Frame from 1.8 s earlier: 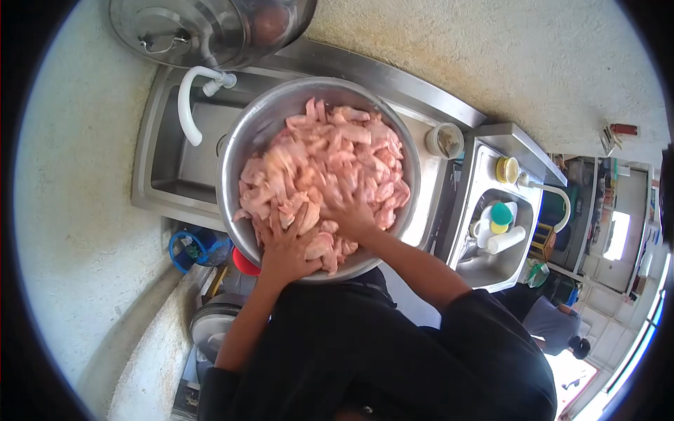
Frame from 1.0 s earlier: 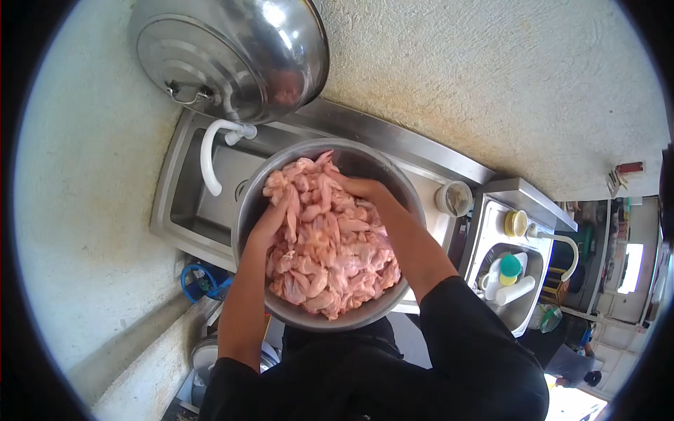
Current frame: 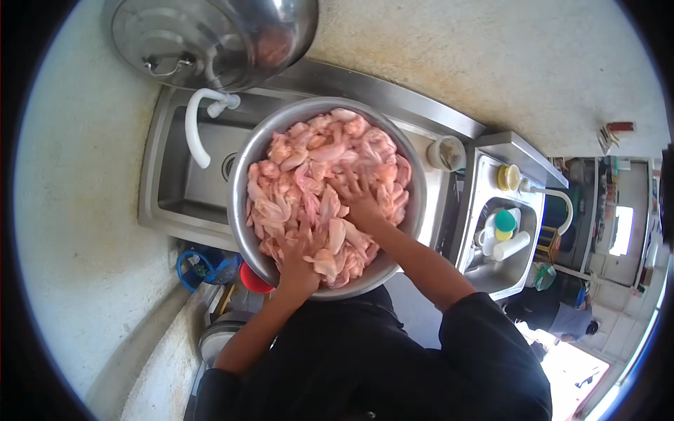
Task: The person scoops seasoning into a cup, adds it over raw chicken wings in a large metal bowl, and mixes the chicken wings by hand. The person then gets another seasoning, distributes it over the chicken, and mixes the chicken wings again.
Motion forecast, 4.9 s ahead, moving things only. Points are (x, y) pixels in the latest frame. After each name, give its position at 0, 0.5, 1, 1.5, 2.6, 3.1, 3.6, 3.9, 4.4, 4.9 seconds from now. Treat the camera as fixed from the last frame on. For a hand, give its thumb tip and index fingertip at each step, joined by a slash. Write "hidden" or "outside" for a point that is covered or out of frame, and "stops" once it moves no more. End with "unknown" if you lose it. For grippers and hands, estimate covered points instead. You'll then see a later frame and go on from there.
raw chicken wings: (325, 196) (331, 196) (340, 194) (338, 200) (333, 200) (324, 190) (341, 193) (332, 195) (331, 198) (332, 210)
left hand: (327, 261)/(325, 235) (294, 202)/(275, 190) (318, 217)/(314, 197) (299, 224)/(271, 195) (296, 224)/(274, 204) (309, 206)/(305, 197) (346, 223)/(333, 178) (287, 178)/(269, 174) (302, 185)/(306, 183) (294, 242)/(272, 212)
right hand: (346, 210)/(327, 190) (353, 151)/(361, 142) (355, 196)/(342, 186) (385, 199)/(392, 184) (385, 212)/(388, 204) (341, 202)/(331, 197) (352, 195)/(328, 164) (343, 137)/(348, 130) (341, 163)/(328, 154) (387, 209)/(391, 181)

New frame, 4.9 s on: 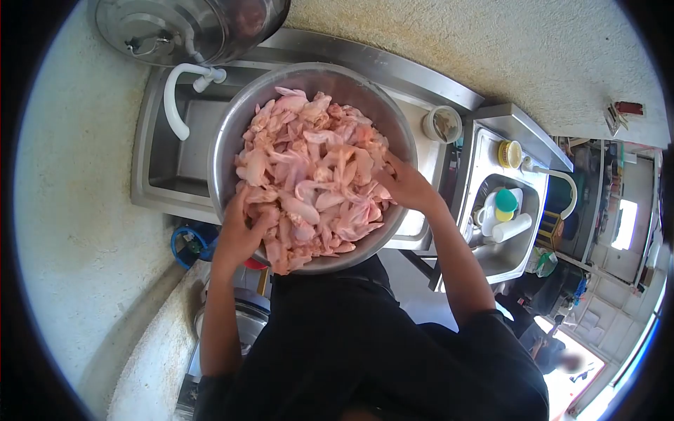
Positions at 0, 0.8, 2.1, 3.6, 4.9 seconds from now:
raw chicken wings: (312, 179) (317, 160) (317, 173) (309, 165) (311, 165)
left hand: (272, 213)/(251, 182) (313, 207)/(300, 165) (307, 250)/(299, 211) (308, 218)/(303, 172) (280, 232)/(268, 194)
right hand: (370, 178)/(377, 149) (344, 176)/(317, 139) (335, 227)/(316, 206) (343, 199)/(311, 163) (343, 204)/(343, 171)

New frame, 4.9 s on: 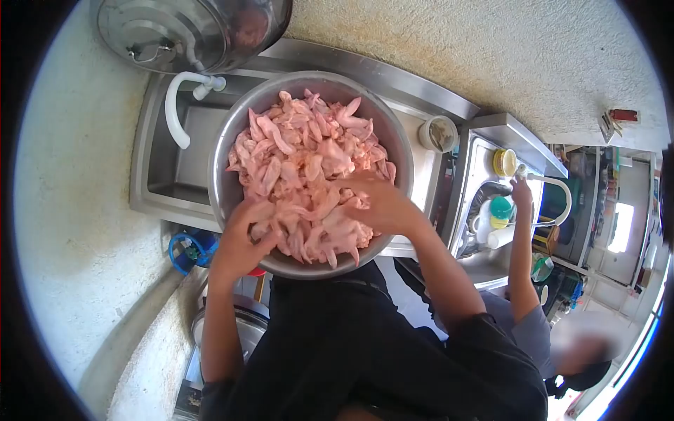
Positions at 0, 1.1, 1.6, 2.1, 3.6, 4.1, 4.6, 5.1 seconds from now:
clear plastic seasoning tub: (438, 134) (438, 134) (438, 134) (438, 134) (441, 135) (471, 147) (343, 223) (305, 272)
metal spoon: (438, 137) (438, 137) (438, 137) (438, 137) (438, 137) (438, 141) (336, 181) (297, 198)
left hand: (280, 241)/(269, 204) (299, 224)/(292, 182) (276, 140)/(271, 140) (300, 249)/(294, 209) (427, 128)/(423, 125) (446, 151)/(440, 142) (317, 241)/(302, 228) (285, 278)/(264, 270)
right hand: (342, 214)/(342, 182) (312, 184)/(308, 146) (309, 118)/(306, 126) (331, 224)/(317, 168) (461, 170)/(467, 160) (460, 163)/(466, 159) (381, 229)/(390, 228) (337, 249)/(341, 239)

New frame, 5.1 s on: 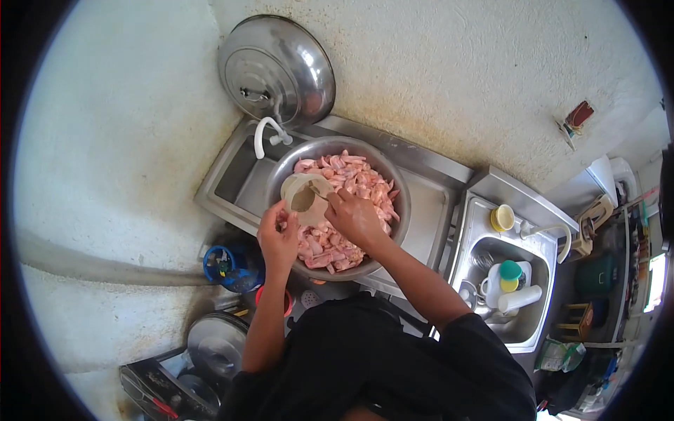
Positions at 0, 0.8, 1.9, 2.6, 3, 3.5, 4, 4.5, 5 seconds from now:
clear plastic seasoning tub: (306, 199) (279, 214) (272, 216) (259, 226) (255, 228) (261, 224) (277, 219) (265, 222) (258, 224)
metal spoon: (318, 193) (301, 210) (378, 213) (349, 218) (341, 214) (325, 162) (291, 225) (288, 219) (331, 172)
left hand: (294, 215)/(284, 203) (268, 231)/(260, 224) (261, 232)/(255, 225) (249, 243)/(243, 237) (245, 246)/(240, 239) (251, 241)/(246, 235) (268, 237)/(259, 228) (258, 240)/(248, 232) (251, 241)/(244, 235)
right hand: (330, 208)/(335, 203) (318, 214)/(315, 215) (396, 215)/(391, 216) (364, 221)/(360, 226) (354, 214)/(352, 221) (324, 165)/(323, 158) (296, 227)/(298, 225) (300, 217)/(299, 220) (345, 175)/(343, 180)

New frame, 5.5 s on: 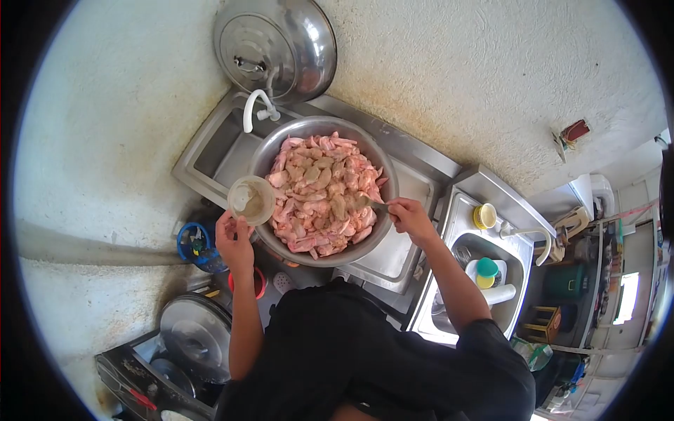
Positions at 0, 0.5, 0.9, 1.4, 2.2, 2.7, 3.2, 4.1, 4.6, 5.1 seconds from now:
clear plastic seasoning tub: (251, 200) (245, 211) (224, 228) (224, 221) (245, 241) (246, 291) (242, 336) outside outside outside
metal spoon: (373, 203) (386, 163) (348, 131) (243, 195) (312, 158) (320, 137) (330, 312) outside outside outside
left hand: (241, 218)/(234, 211) (235, 231)/(228, 222) (216, 246)/(209, 237) (218, 239)/(212, 231) (241, 260)/(231, 255) (247, 313)/(237, 309) (244, 356)/(239, 353) outside outside outside
right hand: (391, 206)/(388, 211) (404, 167)/(404, 175) (360, 133)/(362, 131) (250, 197)/(251, 189) (326, 155)/(326, 161) (329, 130)/(327, 136) (345, 182)/(342, 176) outside outside outside

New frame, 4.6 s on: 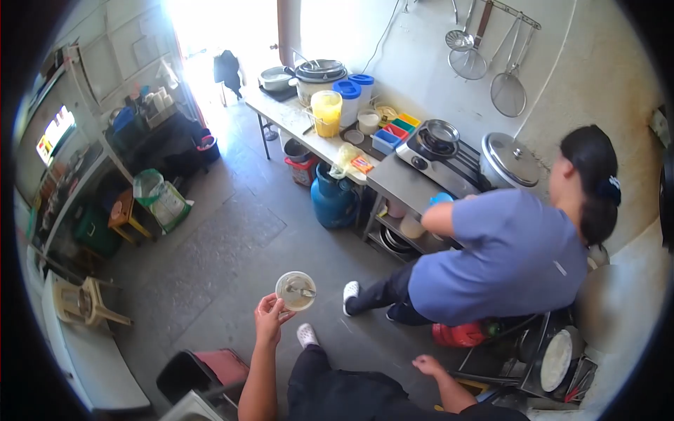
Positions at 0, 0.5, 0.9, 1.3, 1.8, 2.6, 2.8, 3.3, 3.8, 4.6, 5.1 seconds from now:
clear plastic seasoning tub: (295, 290) (328, 146) (357, 129) (358, 132) (356, 131) (356, 131) (356, 131) (356, 131) (356, 131) hidden hidden
metal spoon: (300, 292) (332, 145) (360, 129) (361, 132) (358, 128) (358, 128) (358, 128) (358, 128) hidden hidden hidden
blue plastic lid: (360, 79) (360, 79) (360, 79) (360, 79) (360, 79) (363, 60) (321, 61) (297, 113) hidden hidden hidden
left hand: (283, 300)/(282, 295) (318, 149)/(316, 149) (352, 131)/(347, 132) (351, 133)/(349, 134) (344, 103)/(351, 105) (363, 56)/(365, 57) (323, 57)/(325, 58) (297, 111)/(300, 109) (328, 120)/(334, 122) (363, 360)/(374, 368) outside
right hand: (411, 366)/(416, 365) (374, 351)/(372, 353) (383, 268)/(380, 274) (452, 213)/(456, 222) (305, 217)/(304, 226) (281, 207)/(278, 216) (279, 223)/(274, 231) (294, 209)/(293, 218) (205, 261)/(201, 260) (236, 381)/(236, 379) outside

